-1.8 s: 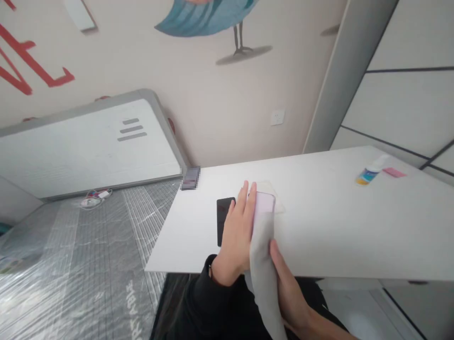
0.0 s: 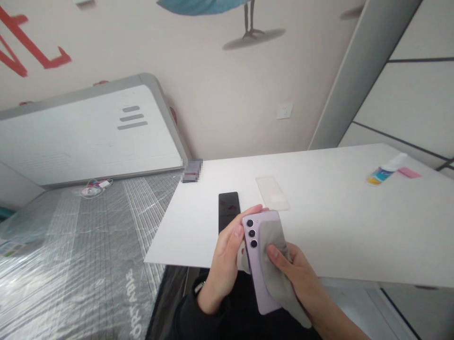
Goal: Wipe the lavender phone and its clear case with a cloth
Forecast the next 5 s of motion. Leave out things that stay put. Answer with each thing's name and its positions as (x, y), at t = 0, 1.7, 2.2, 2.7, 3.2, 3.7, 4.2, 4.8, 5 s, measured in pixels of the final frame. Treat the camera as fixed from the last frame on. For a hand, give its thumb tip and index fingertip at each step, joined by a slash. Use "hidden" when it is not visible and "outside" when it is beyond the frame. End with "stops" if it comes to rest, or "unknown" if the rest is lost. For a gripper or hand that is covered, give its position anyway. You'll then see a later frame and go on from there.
lavender phone: (265, 262) (269, 241) (273, 239) (303, 219) (320, 207) (323, 211) (333, 218) stops
grey cleaning cloth: hidden (278, 247) (286, 264) (321, 237) (340, 223) (345, 220) (286, 255) (276, 252) (276, 250)
clear phone case: (272, 193) (272, 193) (272, 193) (272, 193) (271, 193) (276, 225) (276, 240) (283, 244) (283, 244)
left hand: (240, 222)/(259, 208) (264, 232)/(269, 203) (260, 219)/(260, 196) (284, 219)/(300, 197) (287, 224)/(288, 206) (279, 260)/(276, 252) (273, 274)/(259, 245) (270, 272)/(255, 239) (268, 273)/(256, 239)

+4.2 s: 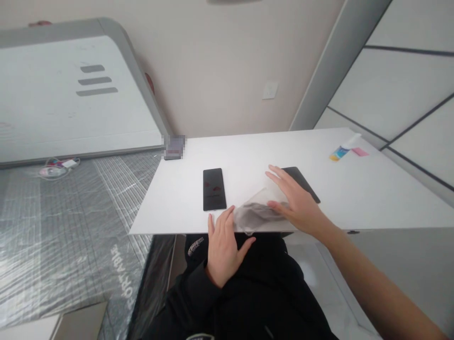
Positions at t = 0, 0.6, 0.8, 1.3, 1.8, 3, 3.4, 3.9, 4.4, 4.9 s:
grey cleaning cloth: (260, 216) (252, 217) (253, 216) (243, 219) (251, 219) hidden (257, 213) (251, 216) (247, 221) (266, 198)
clear phone case: (253, 208) (258, 210) (258, 211) (257, 210) (260, 215) (258, 215) (258, 215) (260, 214) (260, 212) (256, 213)
right hand: (270, 199)/(265, 176) (252, 238)/(244, 217) (248, 236)/(245, 214) (246, 244)/(244, 220) (251, 250)/(242, 233) unknown

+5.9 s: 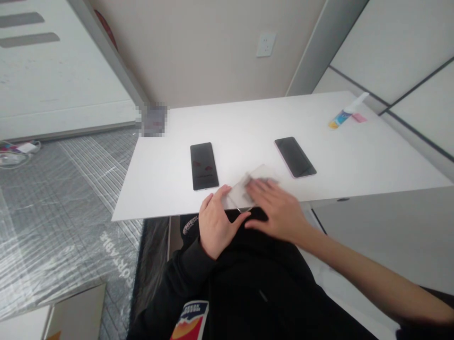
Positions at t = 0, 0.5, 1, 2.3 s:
grey cleaning cloth: (255, 186) (245, 193) (253, 185) (259, 183)
left hand: (249, 211)/(231, 189) (247, 209)/(230, 190) (248, 210)/(229, 189) (232, 192)/(232, 187)
right hand: (246, 216)/(247, 186) (245, 218)/(242, 191) (244, 219)/(240, 192) (273, 180)/(263, 180)

